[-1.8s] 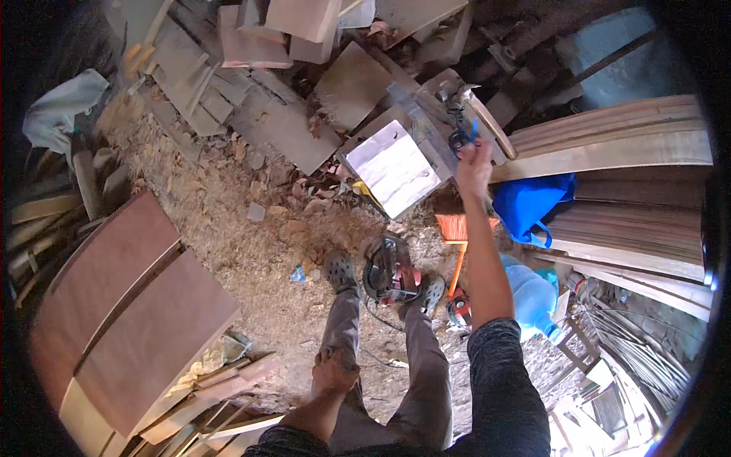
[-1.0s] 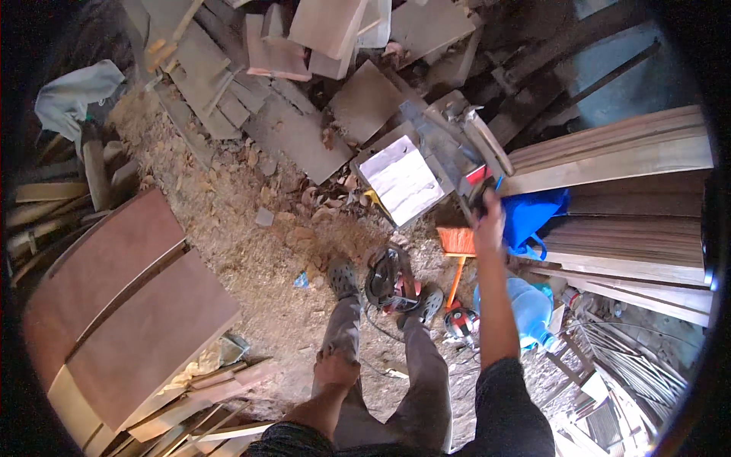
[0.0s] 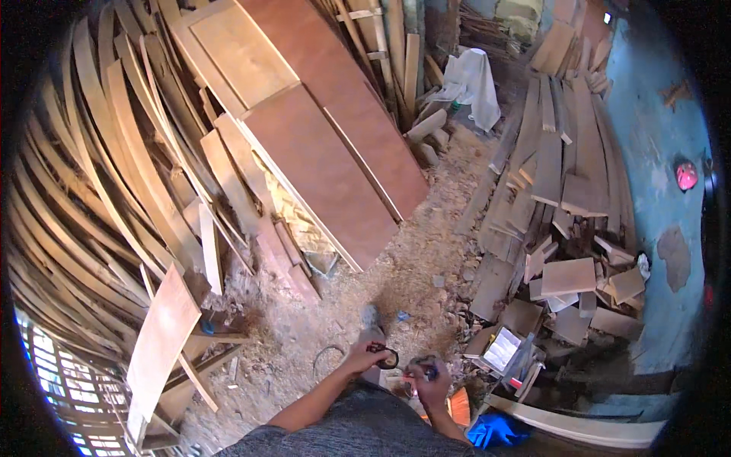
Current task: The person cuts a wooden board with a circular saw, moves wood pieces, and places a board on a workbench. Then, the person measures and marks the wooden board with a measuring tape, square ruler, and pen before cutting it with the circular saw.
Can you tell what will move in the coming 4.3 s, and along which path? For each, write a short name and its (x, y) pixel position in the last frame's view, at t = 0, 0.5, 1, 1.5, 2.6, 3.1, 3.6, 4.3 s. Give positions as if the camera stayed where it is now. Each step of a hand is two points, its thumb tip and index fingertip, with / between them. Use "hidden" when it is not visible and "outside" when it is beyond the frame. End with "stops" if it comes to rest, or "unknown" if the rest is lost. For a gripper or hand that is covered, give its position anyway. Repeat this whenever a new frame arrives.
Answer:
black tape measure with yellow blade: (387, 359) (383, 252) (434, 149) (452, 78) (387, 114) (382, 118) (354, 100) (329, 90)
blue pen: (427, 370) (382, 241) (439, 160) (448, 79) (386, 117) (381, 121) (355, 103) (330, 94)
left hand: (389, 352)/(386, 346) (374, 250)/(380, 256) (276, 220)/(283, 221) (359, 277)/(368, 277) (522, 195)/(523, 199) (521, 189)/(523, 196) (524, 200)/(523, 205) (532, 198)/(532, 202)
right hand: (412, 368)/(423, 363) (375, 258)/(382, 243) (449, 159)/(437, 157) (454, 79)/(450, 82) (390, 114)/(384, 113) (385, 117)/(380, 116) (360, 97)/(353, 99) (330, 87)/(325, 95)

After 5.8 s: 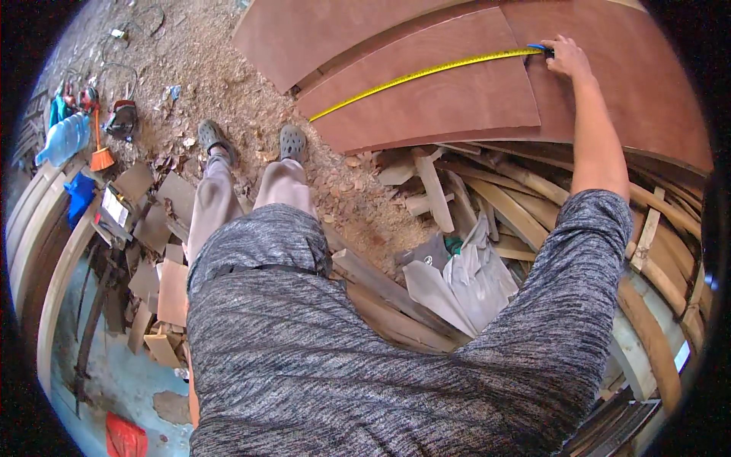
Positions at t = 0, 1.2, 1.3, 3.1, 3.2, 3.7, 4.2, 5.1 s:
black tape measure with yellow blade: (548, 51) (207, 1) (192, 2) hidden hidden hidden hidden hidden
blue pen: (538, 47) outside outside hidden hidden hidden hidden hidden
left hand: (195, 291)/(200, 288) (126, 183)/(133, 184) (118, 177)/(125, 176) unknown
right hand: (550, 56)/(542, 37) (190, 9)/(216, 14) (178, 8)/(201, 14) unknown

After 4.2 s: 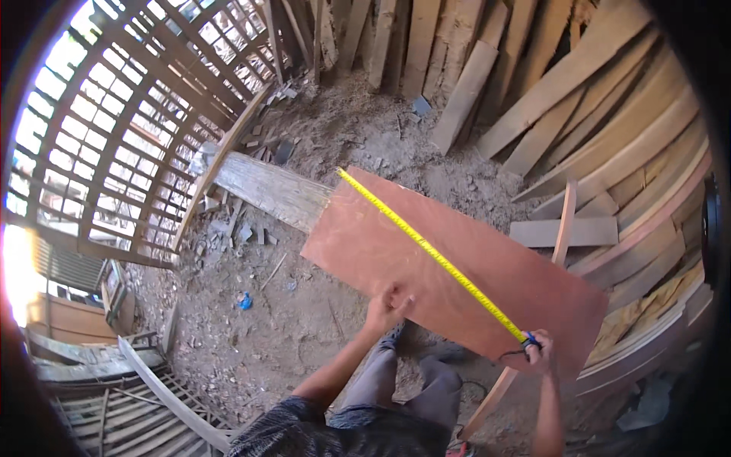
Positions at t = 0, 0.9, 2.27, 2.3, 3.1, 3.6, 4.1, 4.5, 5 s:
black tape measure with yellow blade: (531, 344) (552, 256) (568, 298) (571, 299) (622, 313) (622, 309) (618, 310) stops
blue pen: (533, 339) (553, 257) (574, 280) (576, 282) (626, 306) (624, 303) (621, 299) (636, 309) (616, 321)
left hand: (415, 299)/(407, 288) (357, 188)/(333, 177) (338, 170)/(331, 170) (337, 169)/(329, 169) (542, 212)/(542, 196) (610, 307)/(608, 303) stops
right hand: (529, 347)/(526, 337) (553, 263)/(549, 257) (572, 287)/(568, 278) (576, 290)/(573, 281) (624, 317)/(623, 311) (622, 314)/(622, 307) (618, 311)/(621, 302) (634, 312)/(635, 305) (618, 320)/(613, 313)

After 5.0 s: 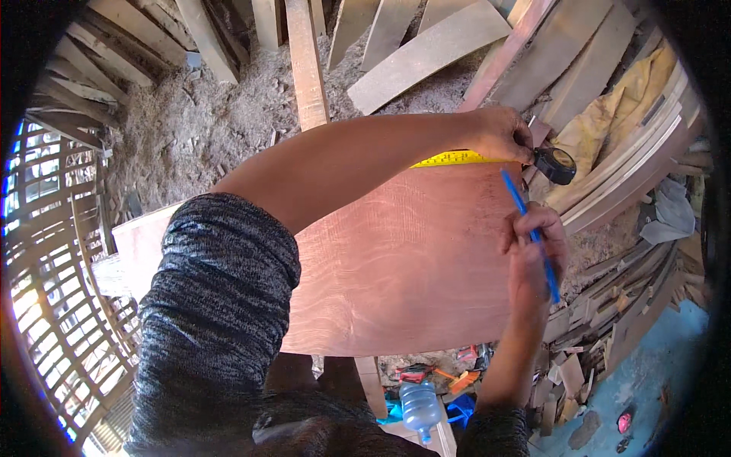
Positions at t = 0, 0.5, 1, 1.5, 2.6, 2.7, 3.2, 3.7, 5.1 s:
blue pen: (531, 234) (498, 217) (471, 214) stops
right hand: (531, 235)/(517, 206) (461, 190)/(463, 181) (438, 182)/(455, 186) stops

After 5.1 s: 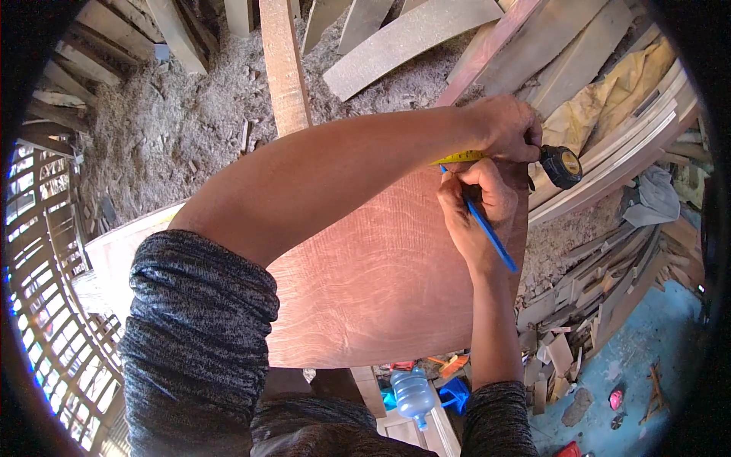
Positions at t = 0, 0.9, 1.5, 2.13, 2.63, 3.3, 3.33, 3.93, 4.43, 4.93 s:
black tape measure with yellow blade: (561, 166) (560, 166) (583, 265) (342, 392) (345, 395) (241, 414) (240, 409) (192, 364) (185, 353) (186, 354)
blue pen: (480, 219) (582, 230) (585, 286) (385, 401) (366, 418) (293, 415) (286, 414) (210, 370) (199, 357) (201, 357)
left hand: (534, 158)/(532, 152) (534, 158)/(533, 146) (488, 245)/(483, 226) (245, 363)/(231, 357) (130, 379)/(130, 385) (172, 363)/(180, 357) (177, 365)/(187, 360) (134, 326)/(130, 322) stops
right hand: (441, 182)/(464, 186) (556, 176)/(577, 163) (565, 253)/(584, 224) (359, 385)/(351, 359) (344, 401)/(342, 390) (278, 396)/(272, 382) (270, 393)/(265, 379) (197, 356)/(197, 347) (188, 347)/(187, 338) (188, 347)/(189, 337)

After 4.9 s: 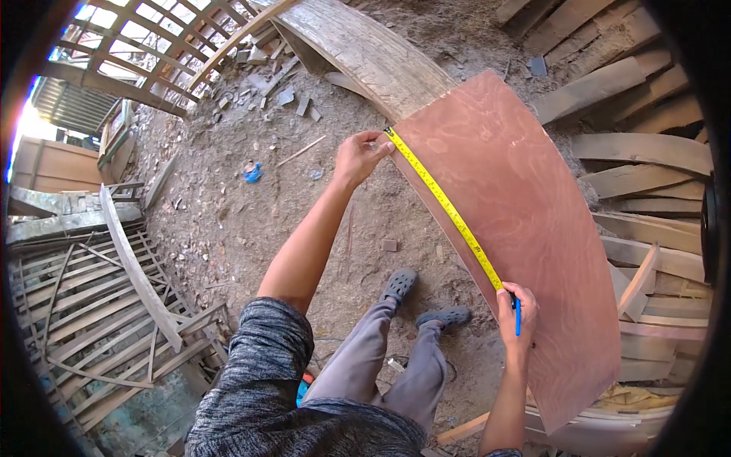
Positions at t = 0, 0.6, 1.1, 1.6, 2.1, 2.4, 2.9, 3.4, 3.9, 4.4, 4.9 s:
black tape measure with yellow blade: (508, 297) (504, 298) (512, 354) (554, 440) stops
blue pen: (517, 316) (513, 318) (522, 375) (547, 453) (548, 452) (547, 453) (547, 452) outside (531, 439) stops
left hand: (394, 146)/(380, 136) (387, 142)/(380, 126) (360, 122)/(355, 110) (357, 94)/(342, 76) (562, 411)/(572, 409) (550, 432)/(556, 426) stops
right hand: (503, 291)/(507, 285) (500, 292)/(504, 286) (526, 354)/(531, 347) (549, 439)/(554, 433) (549, 439)/(557, 433) (549, 439)/(557, 434) (550, 438)/(559, 434) (553, 450)/(559, 445) (538, 421)/(538, 426) stops

